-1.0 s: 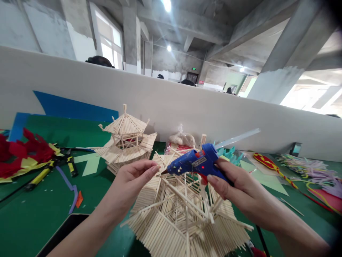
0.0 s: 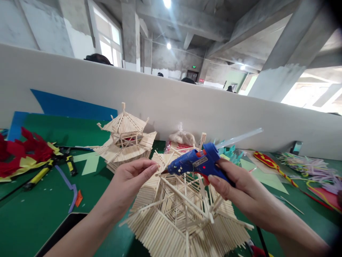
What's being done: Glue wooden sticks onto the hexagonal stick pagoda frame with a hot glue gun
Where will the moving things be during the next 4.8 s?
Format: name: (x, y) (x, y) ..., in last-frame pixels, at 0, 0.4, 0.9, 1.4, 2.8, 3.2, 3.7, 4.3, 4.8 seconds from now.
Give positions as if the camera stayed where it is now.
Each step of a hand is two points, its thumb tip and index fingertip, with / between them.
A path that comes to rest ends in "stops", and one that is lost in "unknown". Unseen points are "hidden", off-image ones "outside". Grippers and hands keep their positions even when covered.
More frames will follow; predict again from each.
blue hot glue gun: (200, 161) (201, 161) (203, 161) (219, 164) (224, 163) (223, 163) (225, 163) (227, 164) (228, 164)
left hand: (160, 166)/(161, 169) (159, 165)/(160, 167) (159, 166)/(161, 169) (160, 169)/(163, 175) (162, 169)/(163, 179) stops
right hand: (209, 177)/(208, 181) (210, 177)/(209, 180) (210, 177)/(209, 182) (228, 181)/(230, 191) (234, 179)/(232, 188) (234, 181)/(232, 189) (236, 180)/(233, 188) (238, 182)/(239, 191) (237, 182)/(241, 193)

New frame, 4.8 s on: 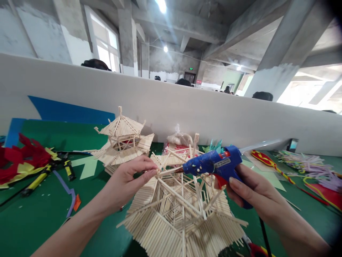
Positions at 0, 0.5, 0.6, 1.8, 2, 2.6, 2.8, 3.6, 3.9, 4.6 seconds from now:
blue hot glue gun: (220, 163) (220, 164) (220, 163) (220, 164) (220, 164) (222, 165) (223, 165) (223, 165) (226, 165) (321, 228)
left hand: (158, 169)/(159, 179) (159, 171)/(161, 177) (159, 171)/(161, 177) (160, 170)/(161, 179) (159, 171)/(160, 178) (157, 169)/(161, 169) (159, 171)/(162, 173) (159, 170)/(161, 177) (157, 168)/(160, 164) unknown
right hand: (228, 180)/(232, 190) (228, 179)/(232, 191) (228, 179)/(230, 190) (229, 180)/(233, 190) (230, 181)/(233, 192) (232, 182)/(231, 191) (233, 181)/(235, 194) (233, 183)/(235, 195) (236, 182)/(237, 194) outside/(317, 246)

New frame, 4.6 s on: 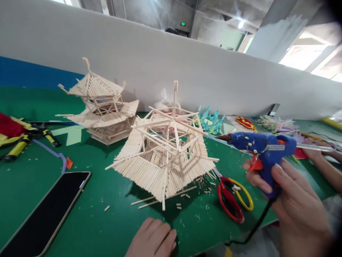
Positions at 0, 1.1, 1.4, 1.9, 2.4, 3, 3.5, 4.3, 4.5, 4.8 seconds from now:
blue hot glue gun: (265, 148) (257, 170) (254, 157) (256, 140) (232, 94) (183, 87) (174, 92) stops
short wooden stick piece: hidden hidden hidden hidden (105, 123) (126, 102) (133, 103) stops
right hand: (270, 164)/(258, 160) (261, 184)/(256, 194) (259, 174)/(250, 173) (259, 156)/(247, 157) (234, 104)/(236, 112) (188, 94)/(186, 97) (180, 97)/(182, 103) (179, 97)/(181, 103) (180, 96)/(177, 99) (179, 96)/(176, 100)

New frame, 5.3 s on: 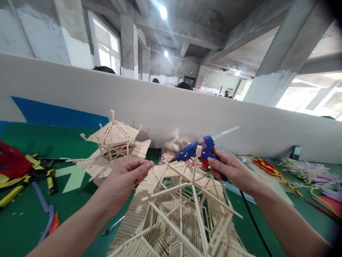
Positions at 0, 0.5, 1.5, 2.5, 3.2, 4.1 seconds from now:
blue hot glue gun: (199, 151) (197, 150) (201, 150) (200, 150) (205, 151) (216, 152)
short wooden stick piece: (154, 164) (153, 164) (154, 161) (153, 160) (164, 155) (169, 158)
left hand: (153, 162)/(149, 174) (152, 163)/(148, 174) (154, 160)/(152, 168) (153, 159)/(150, 168) (165, 156)/(165, 159) (169, 159)/(171, 163)
right hand: (208, 159)/(210, 165) (206, 159)/(209, 165) (210, 160)/(209, 164) (208, 159)/(209, 166) (213, 160)/(215, 168) (223, 162)/(221, 167)

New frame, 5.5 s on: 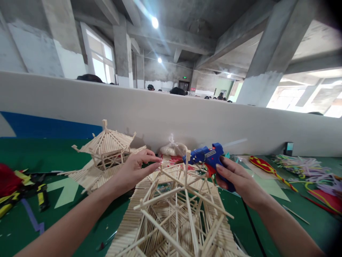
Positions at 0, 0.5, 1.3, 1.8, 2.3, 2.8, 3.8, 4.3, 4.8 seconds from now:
blue hot glue gun: (208, 156) (210, 156) (211, 156) (211, 156) (211, 156) (213, 157) (214, 157) (216, 158) (269, 176)
left hand: (161, 164)/(164, 164) (164, 164)/(165, 171) (164, 163)/(164, 172) (164, 164)/(164, 173) (164, 164)/(163, 175) (164, 165)/(164, 171) (164, 164)/(164, 173) (163, 162)/(165, 166) unknown
right hand: (215, 165)/(213, 171) (217, 166)/(215, 171) (217, 165)/(214, 169) (217, 165)/(216, 170) (218, 166)/(215, 170) (219, 167)/(216, 169) (219, 167)/(216, 170) (222, 168)/(219, 170) (279, 194)/(282, 201)

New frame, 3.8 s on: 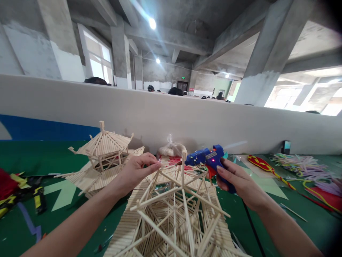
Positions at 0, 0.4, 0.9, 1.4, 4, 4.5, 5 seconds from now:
blue hot glue gun: (210, 157) (212, 157) (264, 174) outside hidden outside (235, 156)
right hand: (215, 167)/(212, 170) (218, 167)/(215, 170) (273, 192)/(276, 199) outside unknown

